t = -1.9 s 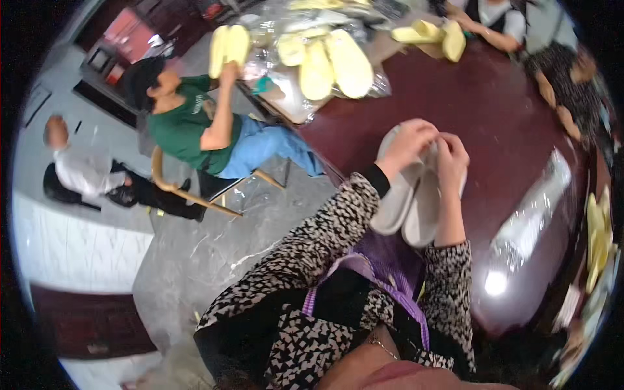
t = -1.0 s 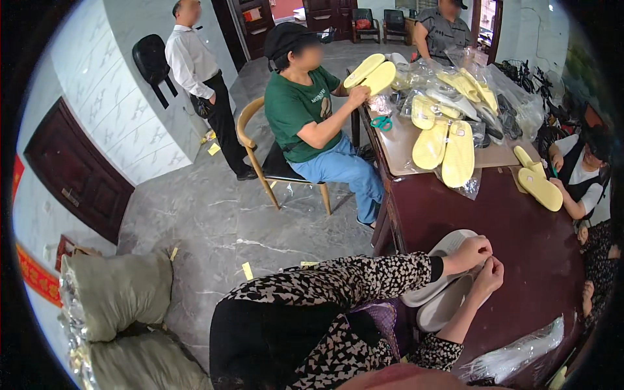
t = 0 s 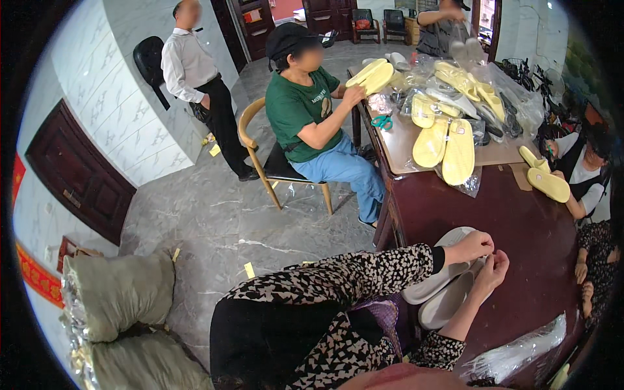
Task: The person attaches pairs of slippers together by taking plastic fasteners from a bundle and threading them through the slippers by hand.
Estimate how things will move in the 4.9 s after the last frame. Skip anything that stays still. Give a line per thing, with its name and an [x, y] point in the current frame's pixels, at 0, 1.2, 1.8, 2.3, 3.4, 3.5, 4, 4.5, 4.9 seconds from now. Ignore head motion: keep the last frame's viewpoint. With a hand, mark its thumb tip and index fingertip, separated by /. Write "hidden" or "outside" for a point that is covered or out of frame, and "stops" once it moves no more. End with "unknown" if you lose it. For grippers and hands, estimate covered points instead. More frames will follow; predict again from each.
light gray slipper: [437, 271] [437, 271] [437, 271] [437, 271] [443, 252] [441, 251] [468, 276] hidden hidden
light gray slipper: [451, 294] [451, 294] [451, 294] [451, 294] [467, 264] [465, 263] [521, 278] hidden hidden
left hand: [491, 250]/[490, 250] [491, 248]/[491, 250] [489, 252]/[492, 252] [489, 242]/[491, 244] [421, 179]/[423, 174] [421, 181]/[423, 175] [415, 182]/[417, 177] stops
right hand: [493, 255]/[497, 252] [495, 251]/[500, 250] [497, 250]/[503, 246] [493, 252]/[495, 250] [459, 267]/[462, 280] [459, 265]/[462, 279] [486, 275]/[487, 284] unknown

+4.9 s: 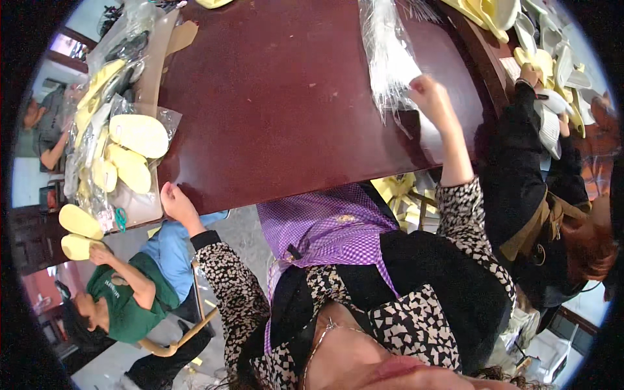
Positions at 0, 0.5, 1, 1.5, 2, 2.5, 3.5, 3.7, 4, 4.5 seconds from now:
thin clear plastic fastener: hidden hidden [380, 166] [310, 162] [218, 215] [231, 229] [167, 198] [211, 179] [230, 131] [237, 128]
left hand: [172, 185]/[168, 182] [179, 179]/[174, 177] [365, 177]/[370, 169] [281, 189]/[285, 185] [185, 258]/[185, 254] [206, 247]/[208, 241] [248, 236]/[254, 231] [254, 241]/[261, 236] [251, 230]/[259, 223] [251, 225]/[260, 218]
right hand: [410, 90]/[414, 80] [406, 119]/[409, 114] [382, 190]/[382, 185] [376, 85]/[371, 65] [363, 80]/[359, 62] [253, 212]/[239, 209] [207, 188]/[210, 192] [255, 171]/[256, 176] [275, 140]/[274, 145] [282, 139]/[281, 144]

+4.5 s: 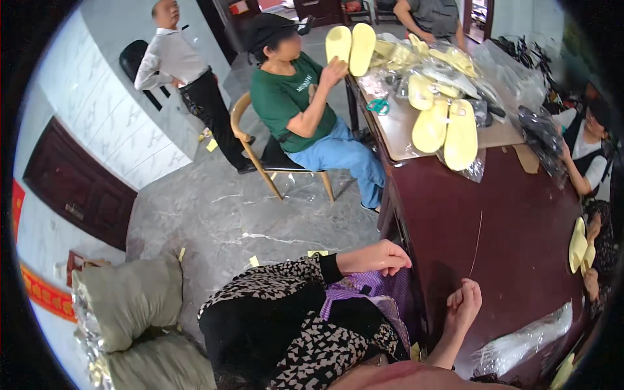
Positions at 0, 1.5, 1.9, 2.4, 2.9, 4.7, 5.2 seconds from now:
thin clear plastic fastener: [478, 244] [470, 248] [470, 248] [468, 250] [464, 245] hidden hidden
left hand: [404, 262]/[407, 268] [401, 263]/[404, 267] [405, 243]/[421, 236] [388, 369]/[390, 386] [146, 332]/[98, 357] [93, 214]/[71, 190] unknown

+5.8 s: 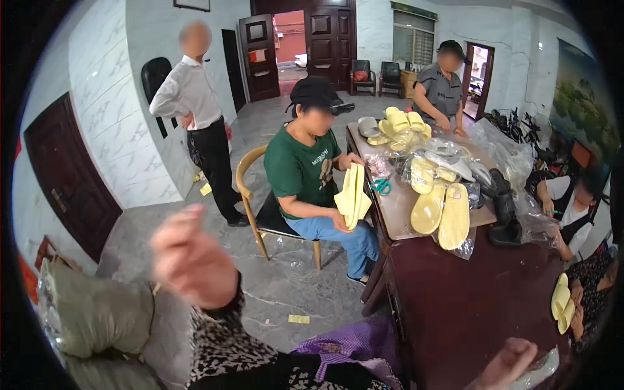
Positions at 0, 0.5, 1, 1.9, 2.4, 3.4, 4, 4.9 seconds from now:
yellow slipper: hidden hidden [347, 181] [347, 181] [347, 181] [450, 280] [444, 302] [454, 317]
yellow slipper: hidden hidden [438, 320] [438, 320] [438, 320] [438, 320] [453, 333] [452, 346]
thin clear plastic fastener: hidden [508, 319] [502, 322] [496, 320] [501, 318] [493, 322] [499, 333] [514, 335]
left hand: [183, 297]/[176, 263] [293, 247]/[293, 239] [312, 259]/[311, 249] [310, 263]/[310, 253] [383, 271]/[389, 253] [432, 290]/[441, 275] [456, 319]/[449, 316] [442, 352]/[445, 349]
right hand: [532, 351]/[530, 343] [484, 340]/[478, 340] [474, 342]/[471, 339] [470, 344]/[467, 342] [471, 344]/[470, 342] [464, 353]/[462, 352] [464, 359]/[464, 356] [470, 353]/[467, 354]

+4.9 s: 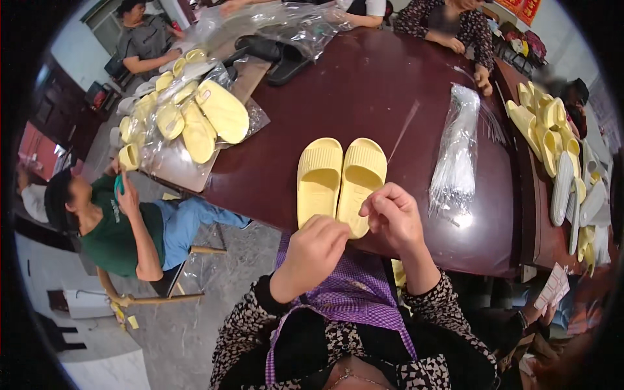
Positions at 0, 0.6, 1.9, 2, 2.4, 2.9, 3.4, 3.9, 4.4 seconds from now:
yellow slipper: [318, 185] [318, 185] [317, 182] [316, 181] [310, 180] [315, 199] stops
thin clear plastic fastener: [401, 136] [356, 244] [362, 111] [341, 115] [311, 126] [320, 125] [329, 132] [318, 131] [318, 136]
left hand: [344, 234]/[344, 229] [342, 262]/[343, 258] [338, 186]/[337, 184] [339, 185]/[338, 182] [335, 187]/[334, 184] [316, 147]/[314, 133] [322, 142]/[325, 142] [312, 134]/[313, 133] [312, 136]/[314, 136]
right hand: [375, 197]/[373, 200] [366, 237]/[368, 243] [364, 119]/[365, 121] [348, 119]/[348, 120] [315, 133]/[316, 132] [328, 125]/[329, 127] [336, 135]/[335, 134] [325, 136]/[323, 134] [327, 141]/[326, 143]

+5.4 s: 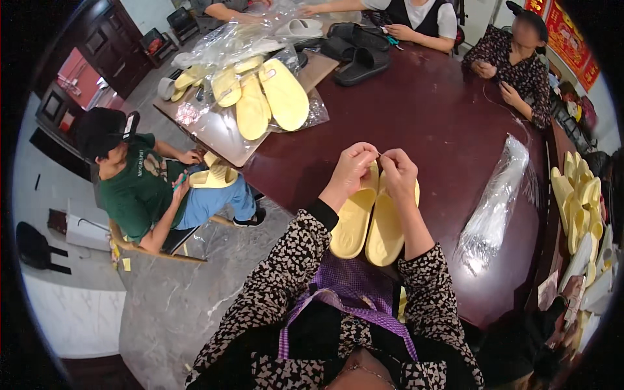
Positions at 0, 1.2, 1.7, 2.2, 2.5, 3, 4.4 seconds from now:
yellow slipper: [355, 211] [365, 202] [514, 201] hidden hidden hidden hidden
yellow slipper: [390, 218] [399, 206] [541, 203] hidden hidden hidden hidden
left hand: [374, 153]/[375, 153] [330, 165]/[331, 156] [324, 166]/[325, 158] unknown
right hand: [385, 158]/[384, 158] [376, 195]/[385, 199] [525, 192]/[527, 195] [507, 232]/[510, 227] [470, 241]/[477, 241] [466, 264]/[467, 260] [492, 230]/[500, 219]

